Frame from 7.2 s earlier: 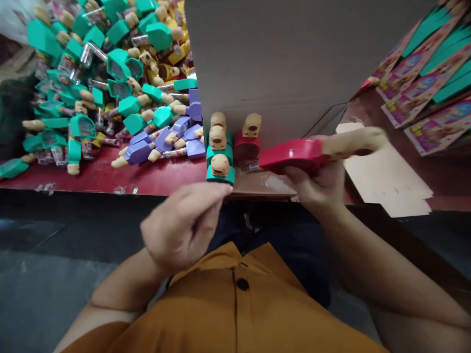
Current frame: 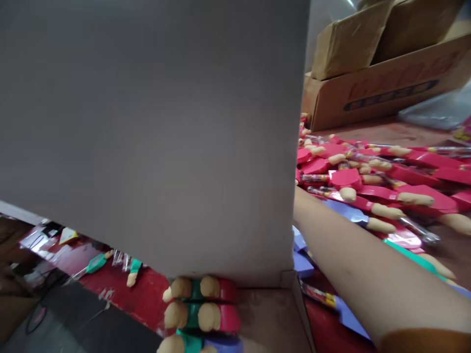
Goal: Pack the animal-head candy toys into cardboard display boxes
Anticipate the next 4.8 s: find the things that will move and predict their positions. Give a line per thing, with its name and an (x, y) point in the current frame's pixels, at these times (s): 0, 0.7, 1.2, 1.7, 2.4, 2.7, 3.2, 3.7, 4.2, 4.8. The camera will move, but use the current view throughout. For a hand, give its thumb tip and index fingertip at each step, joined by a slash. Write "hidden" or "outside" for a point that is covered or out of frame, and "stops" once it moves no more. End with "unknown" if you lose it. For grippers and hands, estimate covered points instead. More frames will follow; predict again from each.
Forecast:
yellow animal-head candy toy: hidden (371, 251) hidden outside (250, 286) stops
yellow animal-head candy toy: hidden hidden (313, 241) (313, 241) (313, 241) (313, 241) (327, 266) (290, 286) (256, 305) (257, 309)
yellow animal-head candy toy: hidden hidden (372, 229) (372, 229) (372, 229) (372, 229) (372, 229) (372, 229) (372, 229) outside

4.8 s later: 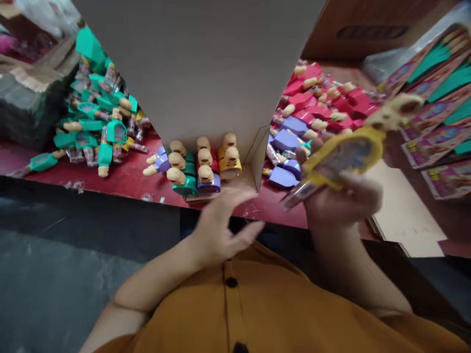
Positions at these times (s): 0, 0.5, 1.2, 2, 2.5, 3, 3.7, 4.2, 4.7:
yellow animal-head candy toy: (344, 157) (270, 183) (237, 181) (243, 179) stops
red animal-head candy toy: hidden hidden hidden (342, 114) (333, 225) (273, 156) (253, 143) (254, 145) (249, 143)
left hand: (252, 218)/(257, 193) (225, 206)/(231, 194) (217, 169)/(220, 146) (209, 176)/(225, 158) (317, 245)/(303, 230) (248, 169)/(246, 162) (245, 167)/(247, 159) (245, 164)/(242, 150) (244, 166)/(242, 149)
right hand: (335, 160)/(320, 143) (288, 167)/(284, 177) (226, 176)/(232, 179) (327, 113)/(325, 115) (414, 222)/(385, 193) (287, 127)/(297, 125) (243, 137)/(244, 126) (243, 147)/(243, 136) (250, 138)/(243, 136)

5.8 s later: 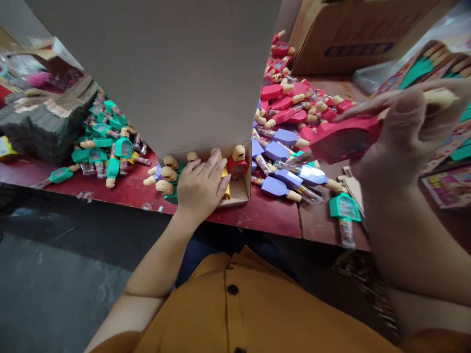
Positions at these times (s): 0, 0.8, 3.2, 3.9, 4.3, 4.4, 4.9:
cardboard display box: (191, 103) (191, 103) (191, 103) (191, 103) (228, 244) (214, 243) (216, 187)
red animal-head candy toy: (350, 137) (236, 178) (229, 178) (229, 178) hidden hidden hidden
red animal-head candy toy: hidden hidden (260, 187) (246, 183) hidden hidden hidden
left hand: (228, 175)/(227, 159) (227, 177)/(228, 159) (229, 220)/(229, 209) (58, 115)/(94, 91) (151, 187)/(165, 187) (171, 213)/(162, 199) (185, 211)/(184, 211)
right hand: (408, 99)/(388, 106) (229, 182)/(233, 179) (248, 182)/(256, 179) (266, 188)/(272, 181) (273, 233)/(259, 224) (257, 254)/(252, 227) (239, 201)/(257, 203)

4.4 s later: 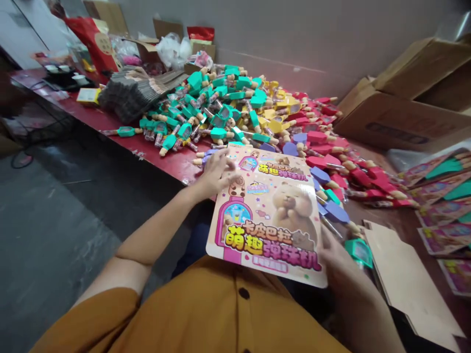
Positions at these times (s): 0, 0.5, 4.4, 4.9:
cardboard display box: (269, 211) (265, 180) hidden hidden
left hand: (239, 179)/(229, 170) (226, 191)/(223, 193) (231, 204)/(233, 206) (206, 183)/(209, 176)
right hand: (294, 237)/(288, 221) (276, 200)/(290, 209) (325, 269)/(329, 260) (262, 225)/(262, 214)

